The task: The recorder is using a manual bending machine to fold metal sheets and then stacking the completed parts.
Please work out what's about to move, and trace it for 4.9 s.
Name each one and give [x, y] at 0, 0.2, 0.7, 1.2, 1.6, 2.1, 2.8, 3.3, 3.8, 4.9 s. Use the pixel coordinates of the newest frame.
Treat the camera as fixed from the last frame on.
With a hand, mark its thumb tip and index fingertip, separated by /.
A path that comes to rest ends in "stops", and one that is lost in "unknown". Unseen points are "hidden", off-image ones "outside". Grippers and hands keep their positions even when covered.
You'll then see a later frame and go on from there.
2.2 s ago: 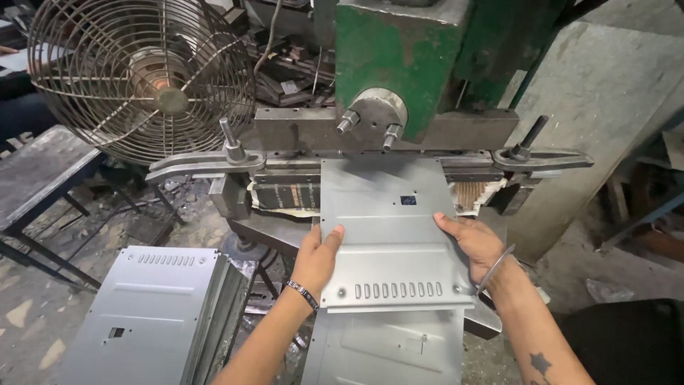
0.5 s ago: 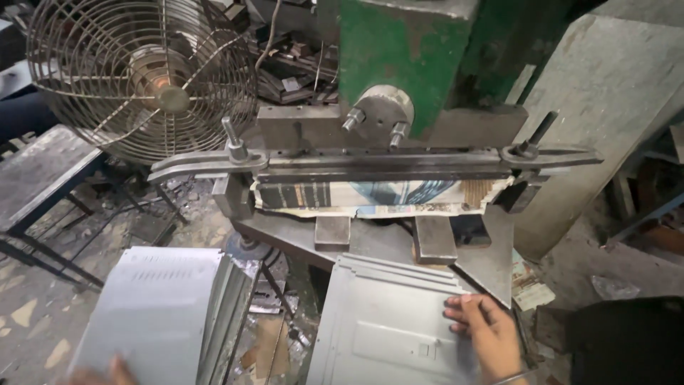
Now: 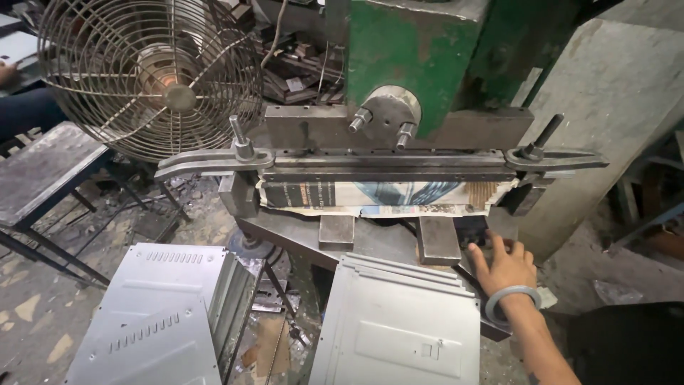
grey vented metal sheet: hidden hidden [355, 268] [403, 235] [405, 234] [405, 237] [383, 301] [397, 228] [403, 229] [420, 337]
right hand: [474, 249]/[492, 231] [472, 249]/[491, 234] [445, 254]/[419, 260] [457, 228]/[448, 235] [457, 228]/[448, 236] [453, 232]/[444, 237] [415, 282]/[415, 287] [453, 217]/[443, 226] [454, 215]/[444, 223] [492, 311]/[494, 309]

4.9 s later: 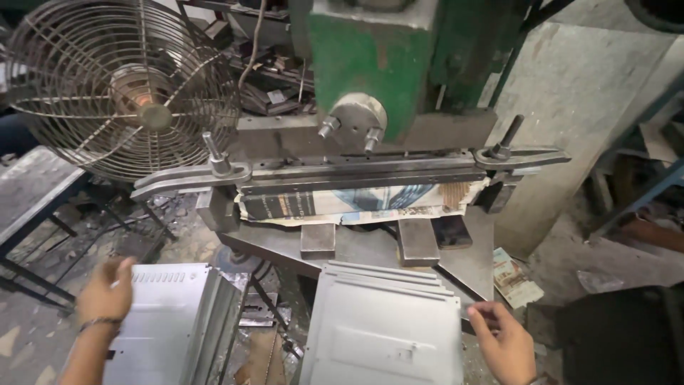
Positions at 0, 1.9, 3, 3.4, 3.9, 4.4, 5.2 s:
grey vented metal sheet: [147, 329] hidden [382, 244] [384, 247] [378, 281] [340, 341] [384, 242]
right hand: [473, 311]/[475, 308] [395, 318]/[372, 319] [443, 246]/[434, 250] [442, 247]/[433, 251] [395, 317]/[401, 263] [404, 368]/[408, 357] [435, 234]/[425, 242]

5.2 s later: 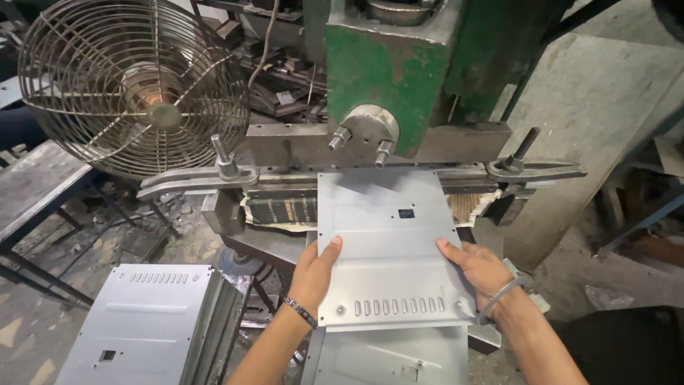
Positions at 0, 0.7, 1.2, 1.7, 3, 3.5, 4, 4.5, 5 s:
grey vented metal sheet: [390, 248] [391, 267] [388, 363] [382, 339] [369, 355] stops
grey vented metal sheet: [134, 332] [134, 332] [134, 332] [134, 332] [134, 332] [173, 323] [197, 318] [376, 246] [381, 246]
left hand: [338, 238]/[346, 235] [337, 254]/[338, 243] [320, 351]/[313, 331] [335, 308]/[329, 306] [289, 280]/[286, 286] unknown
right hand: [441, 242]/[431, 249] [439, 260]/[431, 260] [468, 348]/[476, 343] [442, 335]/[437, 336] [436, 329]/[427, 337] [436, 331]/[430, 336] [433, 317]/[418, 319] [439, 251]/[427, 257] [440, 252]/[427, 257]

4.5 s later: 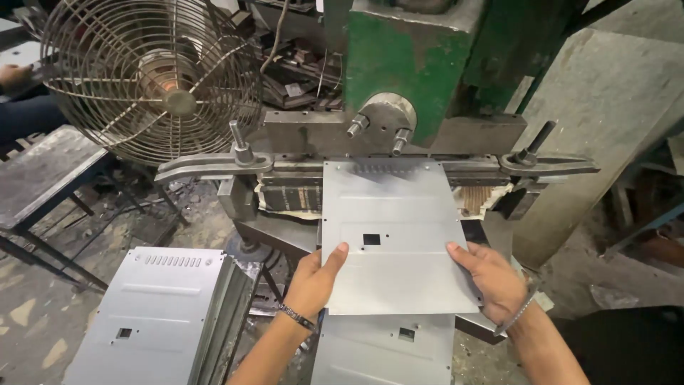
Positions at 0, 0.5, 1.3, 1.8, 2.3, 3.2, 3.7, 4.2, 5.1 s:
grey vented metal sheet: [392, 237] [395, 239] [363, 324] [396, 235] [398, 237] [395, 269] [376, 331] stops
grey vented metal sheet: [147, 319] [147, 319] [147, 319] [147, 319] [147, 319] [147, 319] [146, 309] [198, 294] [399, 236]
left hand: [344, 247]/[351, 257] [345, 246]/[354, 256] [317, 291]/[312, 261] [340, 222]/[347, 228] [341, 222]/[348, 226] [335, 268]/[337, 269] [102, 289]/[90, 291] unknown
right hand: [450, 247]/[438, 253] [451, 248]/[438, 253] [400, 313]/[400, 295] [442, 230]/[439, 240] [442, 231]/[438, 240] [450, 280]/[449, 273] [492, 316]/[493, 312] [454, 317]/[446, 316] [451, 234]/[444, 239]

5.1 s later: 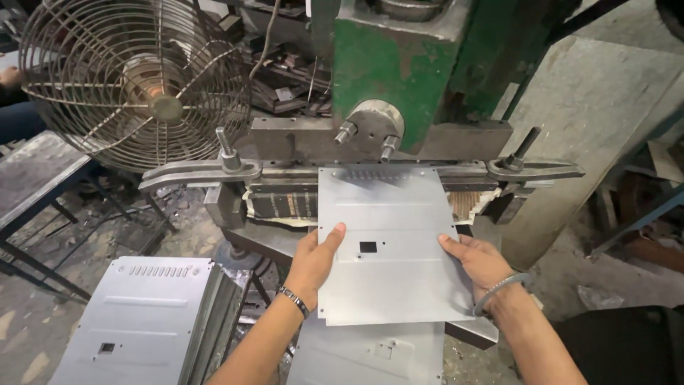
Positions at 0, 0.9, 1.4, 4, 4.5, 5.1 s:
grey vented metal sheet: [389, 245] [358, 344] [381, 245] [372, 353] stops
grey vented metal sheet: [133, 326] [133, 326] [133, 326] hidden [379, 250] [384, 252]
left hand: [341, 227]/[348, 231] [312, 316]/[320, 293] [328, 228]/[328, 228] unknown
right hand: [443, 238]/[436, 243] [384, 320]/[379, 280] [426, 235]/[420, 242] [395, 318]/[374, 320] [439, 245]/[434, 252] [438, 249]/[433, 253]

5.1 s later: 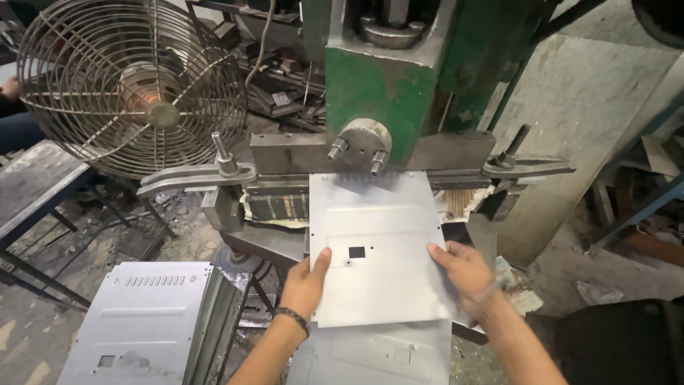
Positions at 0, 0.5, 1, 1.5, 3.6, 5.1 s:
grey vented metal sheet: [377, 248] [350, 341] [375, 255] [380, 243] [373, 341] [373, 341]
left hand: [327, 252]/[334, 257] [306, 328]/[312, 305] [319, 239]/[316, 239] [323, 226]/[326, 223] [331, 311]/[315, 308] unknown
right hand: [434, 248]/[430, 252] [377, 307]/[375, 260] [429, 238]/[421, 246] [430, 227]/[424, 235] [431, 357]/[431, 348] [444, 352]/[457, 341]

